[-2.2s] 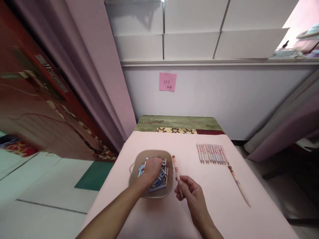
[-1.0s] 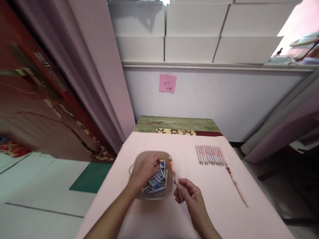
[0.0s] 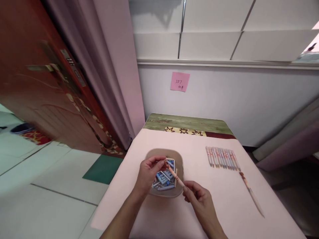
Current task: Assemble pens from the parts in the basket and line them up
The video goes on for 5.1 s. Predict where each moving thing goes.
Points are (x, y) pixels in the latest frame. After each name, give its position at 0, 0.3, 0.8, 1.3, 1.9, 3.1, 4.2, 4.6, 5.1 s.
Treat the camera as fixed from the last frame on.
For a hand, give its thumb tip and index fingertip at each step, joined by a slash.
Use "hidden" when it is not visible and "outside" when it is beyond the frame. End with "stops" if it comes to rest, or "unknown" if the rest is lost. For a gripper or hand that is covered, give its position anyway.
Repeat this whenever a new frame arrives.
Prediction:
peach patterned pen: (179, 181) (179, 182) (182, 186) (187, 193) (189, 214) (189, 218) (247, 188) stops
left hand: (166, 161)/(166, 158) (169, 162)/(169, 159) (174, 165)/(173, 162) (178, 171)/(177, 168) (181, 191)/(180, 186) (174, 195)/(178, 192) (186, 220)/(186, 224) stops
right hand: (184, 187)/(180, 186) (182, 190)/(181, 185) (184, 193)/(184, 196) (189, 203)/(190, 204) (193, 226)/(192, 229) (193, 230)/(191, 228) (252, 193)/(251, 195) (261, 197)/(259, 197) (254, 196)/(253, 198)

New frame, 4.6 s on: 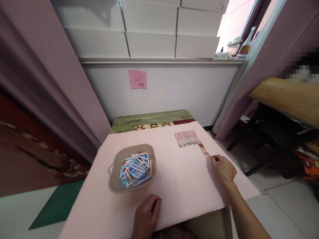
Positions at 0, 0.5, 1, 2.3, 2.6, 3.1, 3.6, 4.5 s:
left hand: (160, 201)/(162, 205) (161, 201)/(162, 206) (161, 202)/(162, 206) (133, 165)/(138, 158) (131, 171)/(136, 169) (131, 157)/(134, 154) (112, 164)/(113, 164) (110, 169)/(112, 168)
right hand: (213, 157)/(213, 158) (209, 159)/(210, 161) (212, 160)/(212, 162) (146, 186)/(144, 188) (147, 186)/(144, 187) (146, 185)/(143, 187) (145, 171)/(144, 172) (144, 153)/(144, 153)

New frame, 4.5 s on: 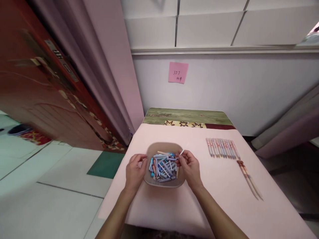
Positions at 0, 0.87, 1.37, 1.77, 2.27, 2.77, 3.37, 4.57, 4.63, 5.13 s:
thin white pen refill: (180, 155) (185, 154) (189, 156) (188, 158) (185, 160) (187, 160) (189, 160) (187, 162) (187, 163) hidden
left hand: (146, 159)/(147, 158) (155, 161)/(157, 162) (162, 169)/(165, 170) (164, 174)/(167, 173) (162, 159)/(162, 157) (163, 159)/(162, 156) (162, 157)/(165, 155) (162, 152)/(164, 154) (162, 152)/(164, 154) (158, 156)/(160, 157)
right hand: (180, 155)/(178, 154) (184, 157)/(181, 156) (188, 158)/(187, 156) (188, 159)/(186, 160) (184, 162)/(183, 162) (187, 162)/(184, 161) (190, 162)/(186, 161) (188, 163)/(187, 164) (188, 163)/(187, 164) (176, 164)/(175, 159)

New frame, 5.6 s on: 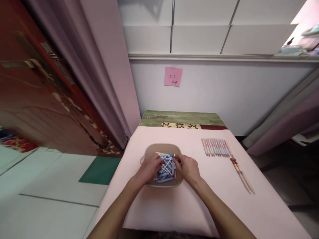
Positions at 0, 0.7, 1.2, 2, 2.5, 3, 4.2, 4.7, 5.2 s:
short peach pen barrel section: (160, 166) (165, 166) (131, 182) (137, 183) (138, 184) (138, 184) (138, 176) (158, 175) (161, 188)
right hand: (175, 160)/(174, 160) (169, 169)/(170, 168) (174, 167)/(170, 167) (166, 168)/(164, 169) (169, 164)/(166, 164) (162, 170)/(162, 172) (158, 172)/(158, 172) (169, 179)/(171, 184) (169, 193)/(171, 196)

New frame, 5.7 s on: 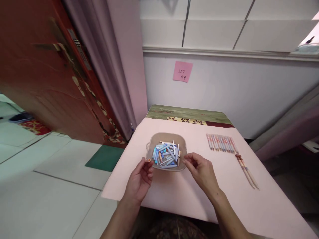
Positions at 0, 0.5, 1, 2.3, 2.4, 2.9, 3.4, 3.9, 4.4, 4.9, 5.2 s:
short peach pen barrel section: (147, 161) (145, 156) (154, 147) (161, 151) (163, 151) (163, 149) (163, 149) (162, 151) (146, 147) stops
left hand: (146, 160)/(148, 161) (145, 156)/(146, 157) (153, 144)/(155, 146) (159, 150)/(161, 148) (161, 150)/(162, 148) (161, 148)/(162, 147) (161, 147)/(161, 147) (161, 148)/(162, 148) (144, 146)/(147, 147) stops
right hand: (186, 160)/(185, 160) (173, 171)/(172, 173) (174, 153)/(171, 152) (168, 146)/(168, 148) (168, 146)/(168, 148) (174, 143)/(175, 146) (170, 150)/(169, 148) (167, 151)/(166, 152) (166, 151)/(166, 152) (166, 156)/(163, 157) (160, 157)/(160, 159)

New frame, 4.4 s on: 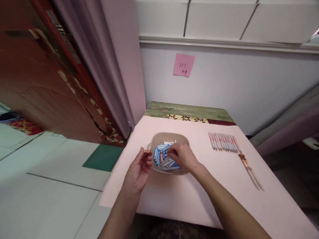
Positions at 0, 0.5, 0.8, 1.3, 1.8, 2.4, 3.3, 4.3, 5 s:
short peach pen barrel section: (147, 151) (147, 152) (149, 151) (150, 151) (159, 151) (172, 154) (172, 155) (163, 145) (157, 142)
left hand: (144, 150)/(148, 152) (145, 151)/(147, 151) (146, 150)/(148, 151) (148, 150)/(150, 150) (156, 149)/(159, 150) (171, 151)/(174, 153) (172, 150)/(173, 157) (161, 141)/(163, 146) (156, 140)/(157, 143)
right hand: (168, 155)/(168, 156) (169, 159)/(165, 160) (162, 160)/(161, 162) (159, 162)/(159, 163) (176, 152)/(175, 152) (177, 157)/(177, 154) (177, 158)/(177, 157) (186, 148)/(183, 148) (179, 156)/(176, 156)

